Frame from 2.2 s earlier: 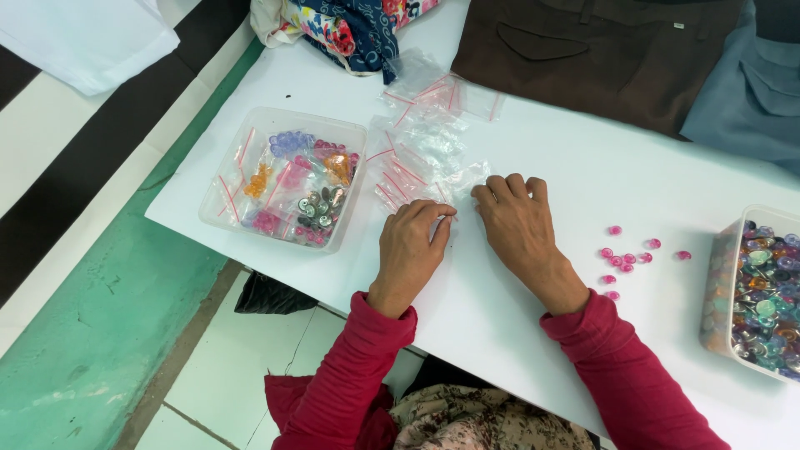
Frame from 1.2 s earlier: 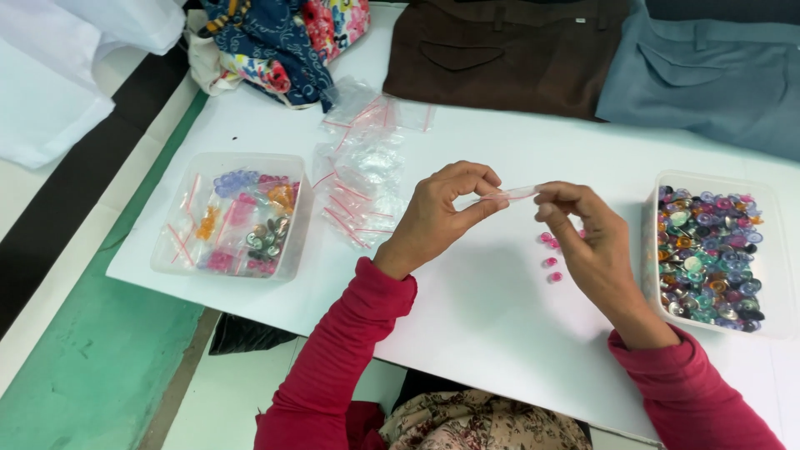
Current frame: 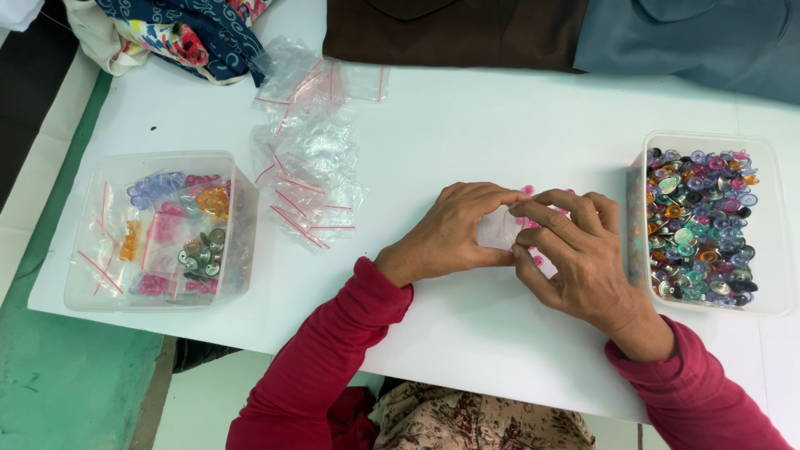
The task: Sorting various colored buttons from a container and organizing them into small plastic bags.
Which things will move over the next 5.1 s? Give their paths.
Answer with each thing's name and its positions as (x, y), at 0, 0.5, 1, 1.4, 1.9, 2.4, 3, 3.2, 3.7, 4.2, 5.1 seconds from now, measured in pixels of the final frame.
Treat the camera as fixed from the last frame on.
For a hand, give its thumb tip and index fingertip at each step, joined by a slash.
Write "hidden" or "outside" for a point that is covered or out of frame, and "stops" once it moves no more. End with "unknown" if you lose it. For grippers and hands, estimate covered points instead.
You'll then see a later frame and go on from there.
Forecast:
small clear zip bag: (500, 228) (493, 215) (495, 225) (496, 225) (476, 192) (484, 210) (477, 197) (471, 189) (490, 216) (476, 198) (482, 202)
pink button: (562, 209) (562, 209) (562, 209) (562, 209) (562, 209) (562, 209) (562, 209) (556, 208) (541, 206) hidden hidden
left hand: (520, 260)/(530, 199) (511, 247)/(513, 198) (512, 258)/(516, 212) (519, 259)/(519, 205) (504, 225)/(497, 165) (505, 238)/(501, 185) (510, 226)/(499, 167) (502, 217)/(487, 161) (516, 246)/(507, 196) (509, 224)/(491, 170) (514, 232)/(495, 178)
right hand: (514, 240)/(523, 247) (611, 221)/(584, 188) (598, 219)/(579, 219) (534, 227)/(520, 207) (522, 213)/(518, 188) (523, 207)/(519, 199) (572, 203)/(544, 185) (553, 225)/(541, 210) (539, 214)/(530, 200) (535, 228)/(527, 205) (540, 211)/(533, 196)

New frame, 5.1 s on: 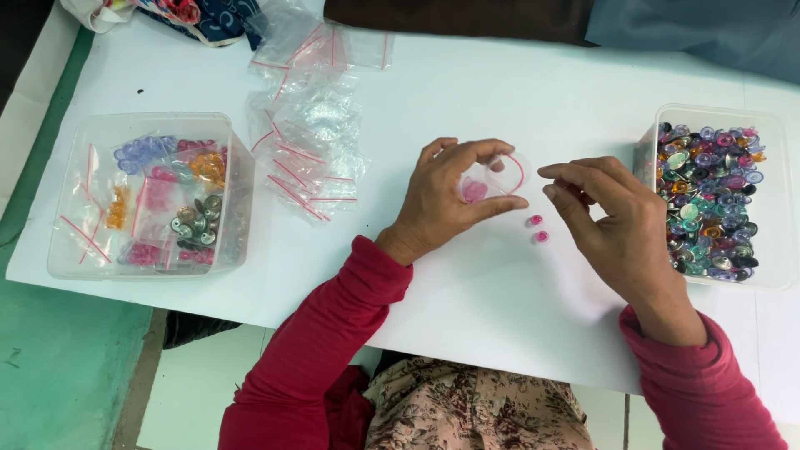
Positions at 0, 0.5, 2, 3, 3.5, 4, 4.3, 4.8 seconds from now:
small clear zip bag: (492, 177) (489, 179) (513, 193) (532, 174) (542, 178) (534, 170) (528, 167) (532, 181)
left hand: (524, 209)/(507, 153) (520, 208)/(502, 154) (499, 171)/(532, 152) (521, 218)/(521, 159) (529, 223)/(528, 202) (526, 213)/(518, 202) (529, 209)/(523, 197) (527, 208)/(525, 201)
right hand: (552, 187)/(545, 172) (533, 229)/(526, 226) (509, 203)/(527, 152) (521, 197)/(521, 187) (529, 188)/(529, 189) (525, 189)/(531, 189) (535, 184)/(537, 189) (542, 183)/(541, 183)

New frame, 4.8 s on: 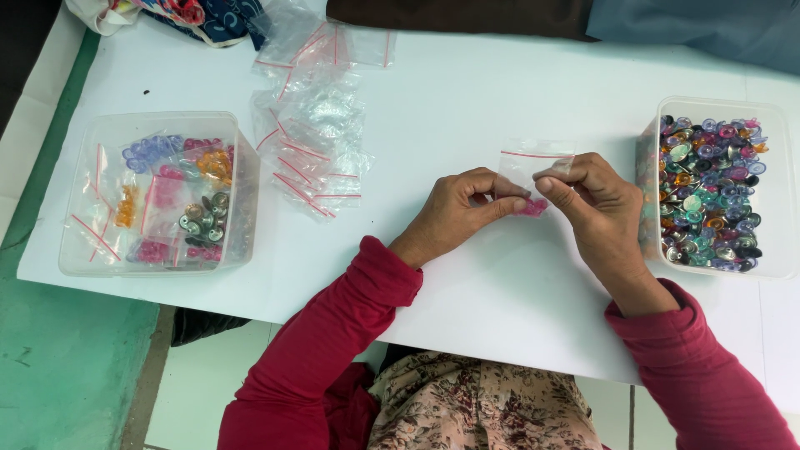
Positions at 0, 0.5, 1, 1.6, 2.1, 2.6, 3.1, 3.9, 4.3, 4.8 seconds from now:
small clear zip bag: (531, 179) (522, 190) (507, 196) (496, 204) (417, 206) (178, 184) stops
left hand: (526, 205)/(524, 198) (525, 198)/(522, 180) (519, 200)/(518, 195) (495, 179)/(494, 177) (359, 213)/(350, 221) (66, 199)/(7, 185) (426, 186)/(431, 160) (647, 159)/(678, 147) (697, 151)/(720, 143) (689, 192)/(684, 192)
right hand: (541, 180)/(540, 179) (529, 191)/(532, 186) (532, 188)/(531, 186) (489, 222)/(491, 225) (420, 236)/(410, 202) (176, 189)/(173, 145) (492, 207)/(481, 175) (691, 180)/(700, 167) (763, 160)/(753, 141) (743, 207)/(723, 223)

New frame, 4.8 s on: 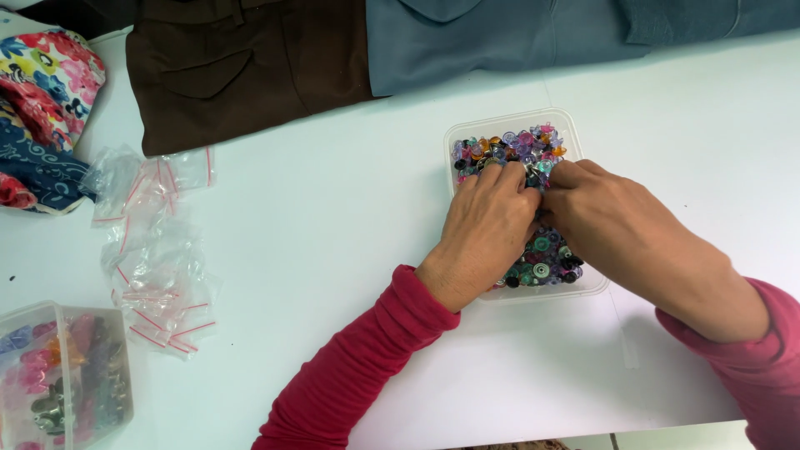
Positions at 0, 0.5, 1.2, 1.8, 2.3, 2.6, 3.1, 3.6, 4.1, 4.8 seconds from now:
teal button: hidden hidden (372, 251) (374, 224) stops
teal button: hidden (466, 229) (399, 253) (347, 272) stops
teal button: hidden hidden hidden hidden hidden hidden hidden (458, 237) (413, 252) (360, 269)
left hand: (528, 212)/(520, 216) (473, 240)/(481, 208) (361, 262)/(366, 253) (483, 239)/(495, 238) (466, 232)/(490, 230) (467, 237)/(495, 187) (473, 230)/(491, 242) (463, 245)/(456, 225) (366, 255)/(364, 245) (444, 239)/(463, 252)
right hand: (580, 215)/(567, 236) (515, 214)/(492, 210) (377, 262)/(368, 255) (536, 246)/(530, 246) (535, 221)/(506, 225) (520, 220)/(500, 213) (542, 206)/(511, 206) (484, 227)/(456, 210) (388, 258)/(365, 250) (504, 210)/(481, 211)

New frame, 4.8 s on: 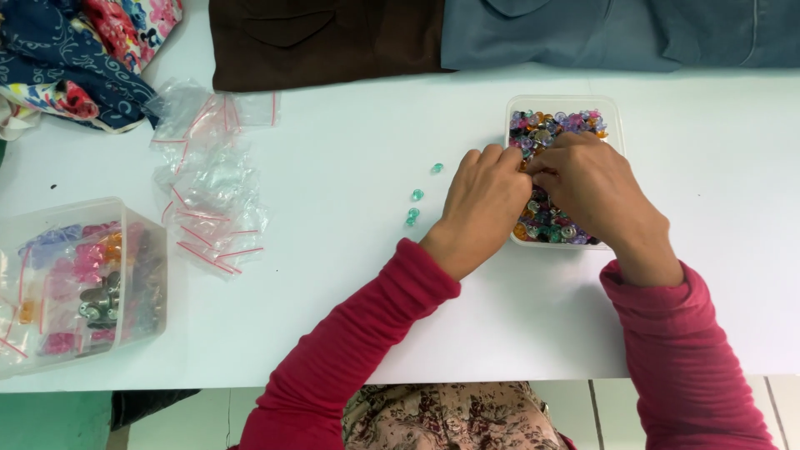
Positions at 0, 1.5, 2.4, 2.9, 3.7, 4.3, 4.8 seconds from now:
teal button: hidden (440, 204) (431, 219) stops
teal button: hidden hidden hidden hidden (450, 187) (424, 188) (405, 189)
teal button: hidden hidden hidden hidden (466, 189) (445, 199) (428, 207)
left hand: (494, 195)/(512, 206) (417, 198)/(413, 200) (517, 206)/(520, 204) (513, 197)/(508, 192) (455, 194)/(446, 179) (451, 179)/(447, 167) (551, 181)/(546, 187)
right hand: (552, 174)/(529, 175) (450, 189)/(454, 203) (540, 189)/(540, 182) (539, 184)/(536, 175) (466, 193)/(472, 182) (519, 173)/(517, 161) (573, 174)/(566, 164)

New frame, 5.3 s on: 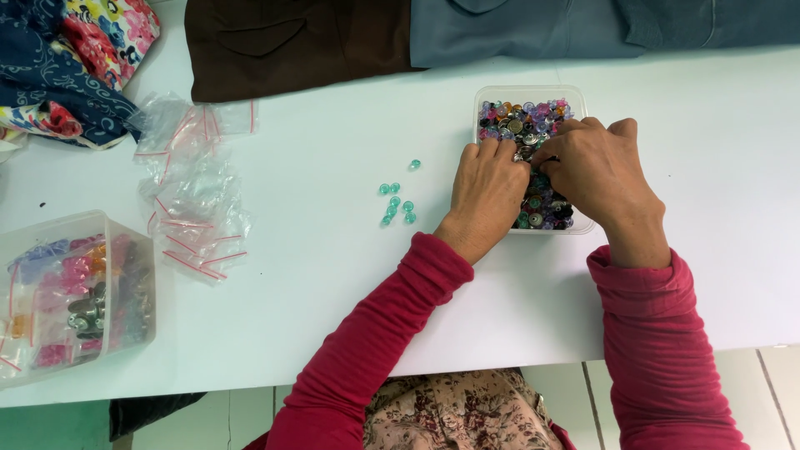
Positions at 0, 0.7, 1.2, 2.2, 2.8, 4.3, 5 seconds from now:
teal button: hidden hidden hidden (471, 186) (383, 199) hidden hidden
left hand: (518, 180)/(512, 185) (506, 175)/(515, 186) (418, 202)/(418, 189) (476, 193)/(471, 178) (382, 206)/(382, 196) (378, 211)/(380, 191) (208, 232)/(198, 225)
right hand: (553, 171)/(542, 165) (571, 151)/(537, 149) (469, 189)/(444, 179) (528, 161)/(535, 159) (457, 155)/(440, 151) (424, 180)/(390, 167) (367, 199)/(352, 195)

